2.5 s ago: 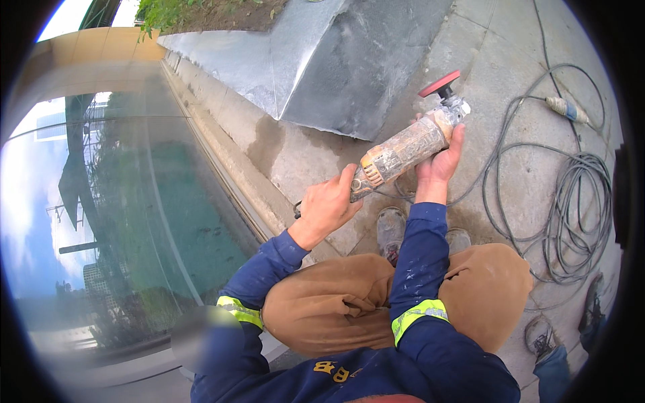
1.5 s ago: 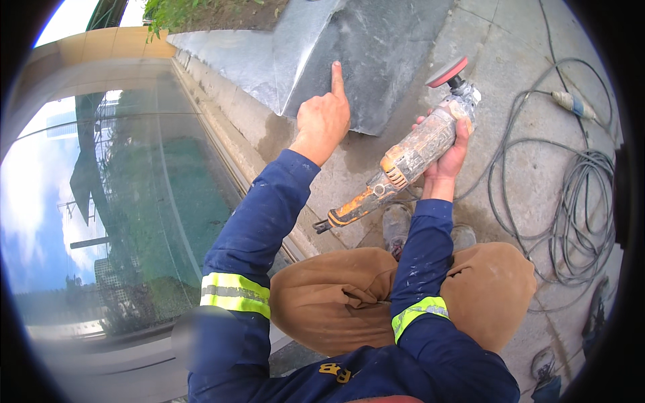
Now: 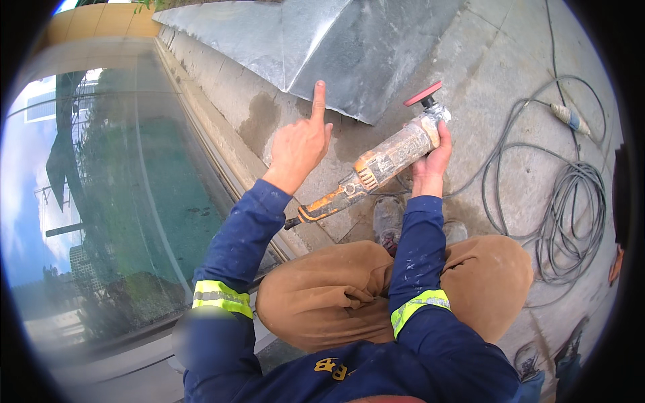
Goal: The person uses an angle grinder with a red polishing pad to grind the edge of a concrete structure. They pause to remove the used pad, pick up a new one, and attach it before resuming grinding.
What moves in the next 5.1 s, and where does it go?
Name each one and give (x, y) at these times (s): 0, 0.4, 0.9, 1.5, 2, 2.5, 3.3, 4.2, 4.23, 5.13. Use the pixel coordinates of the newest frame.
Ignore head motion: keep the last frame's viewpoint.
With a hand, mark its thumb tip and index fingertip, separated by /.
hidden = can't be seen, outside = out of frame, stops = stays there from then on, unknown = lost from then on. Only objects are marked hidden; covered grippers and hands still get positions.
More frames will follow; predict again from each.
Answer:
orange and grey angle grinder: (395, 154) (396, 155) (359, 155) (350, 163) (344, 163) (340, 162) (344, 164) (379, 165) (381, 165) (402, 157)
round grey polishing pad with red backing: (422, 92) (423, 89) (368, 85) (356, 97) (352, 93) (349, 93) (354, 94) (404, 104) (407, 104) (436, 94)
left hand: (326, 135)/(322, 92) (316, 124)/(323, 83) (346, 203)/(327, 175) (337, 207)/(321, 184) (334, 206)/(318, 183) (330, 207)/(315, 182) (333, 208)/(317, 184) (356, 207)/(345, 177) (357, 207)/(346, 177) (367, 206)/(358, 182)
right hand: (443, 122)/(424, 115) (442, 120)/(425, 113) (387, 111)/(398, 103) (370, 117)/(386, 111) (365, 118)/(385, 110) (361, 119)/(381, 111) (364, 118)/(384, 111) (417, 125)/(421, 120) (420, 125)/(423, 121) (453, 127)/(446, 118)

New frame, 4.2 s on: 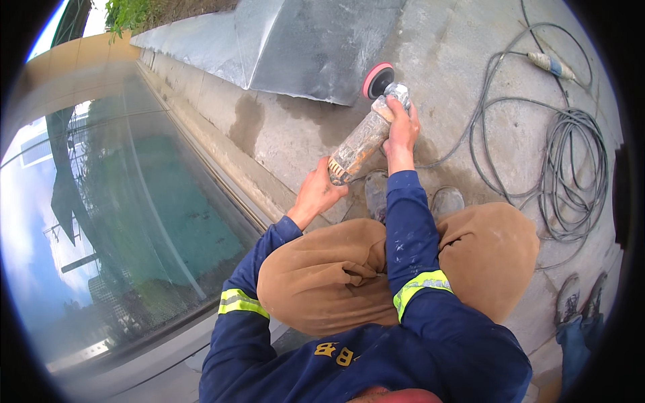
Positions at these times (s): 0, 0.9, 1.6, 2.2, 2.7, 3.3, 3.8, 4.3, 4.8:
orange and grey angle grinder: (361, 143) (379, 131) (480, 25) (515, 86) (526, 82) (494, 90) (482, 95) (479, 96) (485, 98)
round grey polishing pad with red backing: (376, 79) (401, 63) hidden hidden hidden hidden hidden hidden hidden
left hand: (344, 187)/(330, 160) (352, 185)/(341, 162) (436, 104)/(420, 69) (465, 188)/(469, 158) (467, 177)/(460, 124) unknown
right hand: (391, 97)/(396, 92) (424, 92)/(418, 85) outside (539, 34)/(520, 25) (550, 29)/(525, 23) (519, 23)/(496, 15) (520, 22)/(483, 11) (516, 19)/(478, 9) (519, 17)/(480, 8)

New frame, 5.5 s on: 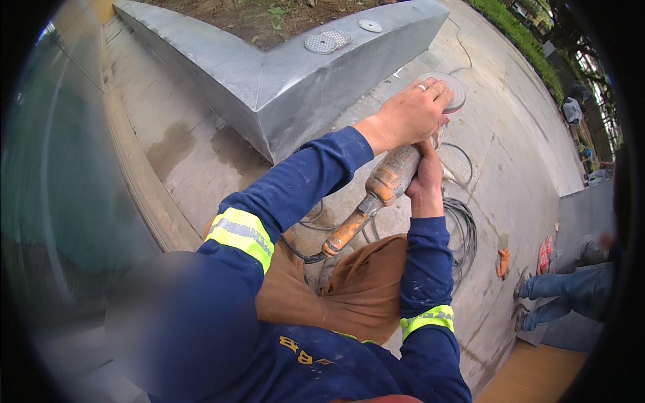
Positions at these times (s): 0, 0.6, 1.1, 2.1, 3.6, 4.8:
orange and grey angle grinder: (395, 171) (392, 171) (391, 171) (390, 171) (383, 169) (411, 172)
round grey polishing pad with red backing: (440, 92) (440, 91) (439, 91) (438, 91) (383, 63) hidden
left hand: (448, 120)/(450, 94) (448, 118)/(449, 94) (447, 118)/(450, 95) (446, 115)/(451, 100) (377, 37)/(370, 50) outside
right hand: (419, 134)/(406, 129) (414, 132)/(404, 130) (416, 133)/(406, 129) (414, 132)/(405, 130) (390, 128)/(397, 118) (428, 140)/(422, 138)

